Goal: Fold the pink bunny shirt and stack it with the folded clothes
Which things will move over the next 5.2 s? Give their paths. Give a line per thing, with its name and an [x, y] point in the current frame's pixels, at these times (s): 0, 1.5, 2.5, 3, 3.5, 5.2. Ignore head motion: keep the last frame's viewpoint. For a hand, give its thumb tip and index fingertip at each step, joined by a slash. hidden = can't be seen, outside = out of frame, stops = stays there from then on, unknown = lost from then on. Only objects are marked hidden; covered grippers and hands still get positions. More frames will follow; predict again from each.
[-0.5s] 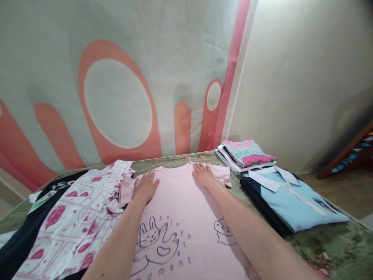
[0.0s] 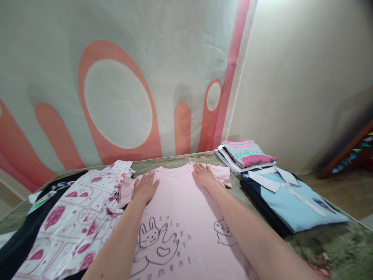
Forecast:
pink bunny T-shirt: [181, 222] [181, 222] [181, 220] [184, 221] [194, 218] [191, 216]
left hand: [157, 180]/[154, 174] [157, 181]/[154, 174] [150, 184]/[150, 174] [133, 220]/[139, 216] [190, 169]/[194, 164] [123, 231]/[127, 226]

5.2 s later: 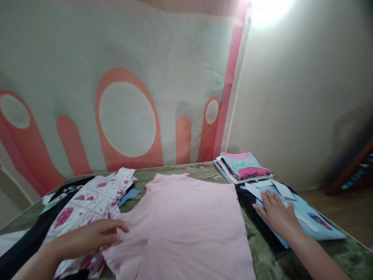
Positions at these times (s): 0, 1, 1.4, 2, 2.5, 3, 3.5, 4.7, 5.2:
pink bunny T-shirt: [186, 226] [177, 227] [188, 233] [180, 226] [185, 228] [183, 215] [179, 223] [176, 221] [178, 225]
left hand: [122, 233]/[126, 230] [151, 177]/[146, 186] [162, 213]/[166, 216] [145, 183]/[154, 176] [173, 200]/[167, 189] [202, 195]/[204, 181] [163, 224]/[168, 205] [162, 183]/[161, 178] [160, 181]/[158, 175]
right hand: [256, 202]/[259, 192] [199, 206]/[193, 194] [200, 204]/[195, 194] [201, 202]/[196, 193] [209, 194]/[208, 190] [218, 210]/[220, 213] [196, 202]/[196, 192] [194, 178]/[194, 173] [194, 176]/[197, 170]

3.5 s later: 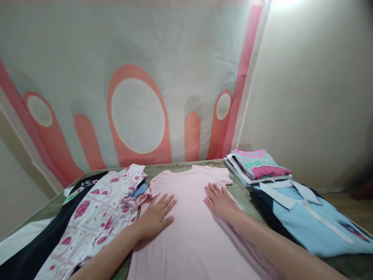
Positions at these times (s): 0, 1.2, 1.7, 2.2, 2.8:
left hand: [174, 222]/[178, 203] [171, 180]/[171, 175] [170, 179]/[168, 172] [178, 183]/[176, 175] [174, 181]/[172, 174]
right hand: [206, 202]/[206, 190] [204, 177]/[204, 172] [204, 174]/[206, 169] [198, 178]/[199, 171] [196, 177]/[197, 170]

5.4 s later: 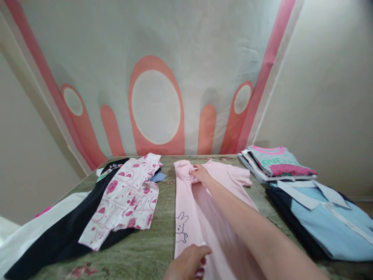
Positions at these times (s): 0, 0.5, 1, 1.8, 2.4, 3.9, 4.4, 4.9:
pink bunny T-shirt: [211, 214] [211, 213] [210, 209] [207, 201] [209, 201] [209, 203] [210, 201] [214, 198]
right hand: [190, 173]/[191, 168] [195, 170]/[196, 164] [196, 167]/[193, 165] [197, 161]/[193, 161] [197, 162]/[194, 160] [184, 161]/[182, 157] [195, 165]/[192, 166] [203, 234]/[199, 235]

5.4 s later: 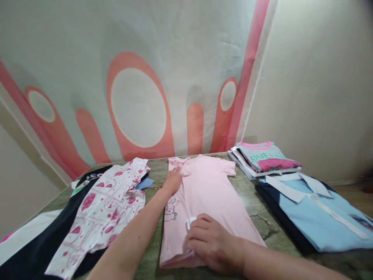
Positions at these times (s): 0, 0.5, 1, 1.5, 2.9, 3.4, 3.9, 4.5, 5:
left hand: [182, 173]/[183, 168] [173, 169]/[174, 165] [170, 170]/[174, 167] [170, 163]/[174, 158] [171, 163]/[170, 161] [171, 161]/[173, 157] [179, 170]/[180, 166] [186, 174]/[184, 165] [186, 177]/[183, 170]
right hand: [192, 254]/[186, 252] [196, 187]/[193, 188] [184, 162]/[183, 159] [185, 165]/[186, 164] [189, 166]/[182, 162] [188, 165]/[185, 162] [191, 167]/[186, 163] [190, 166]/[186, 160] [189, 165]/[190, 156]

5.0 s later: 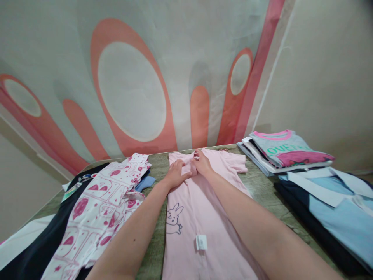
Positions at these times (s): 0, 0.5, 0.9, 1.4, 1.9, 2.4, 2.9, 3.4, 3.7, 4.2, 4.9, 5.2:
left hand: [191, 174]/[187, 167] [188, 173]/[187, 164] [184, 160]/[185, 157] [192, 151]/[190, 153] [181, 156]/[180, 155] [180, 161]/[180, 151] [181, 160]/[182, 155] [180, 161]/[180, 153] [181, 161]/[182, 153] [174, 157]/[178, 151] [188, 172]/[186, 164] [192, 188]/[187, 175]
right hand: [194, 160]/[195, 150] [189, 166]/[190, 150] [190, 165]/[189, 153] [191, 162]/[193, 149] [192, 169]/[192, 166] [194, 166]/[195, 168] [194, 169]/[195, 170] [194, 172]/[199, 174] [197, 172]/[200, 174] [197, 161]/[192, 160] [190, 168]/[187, 162] [200, 172]/[197, 164]

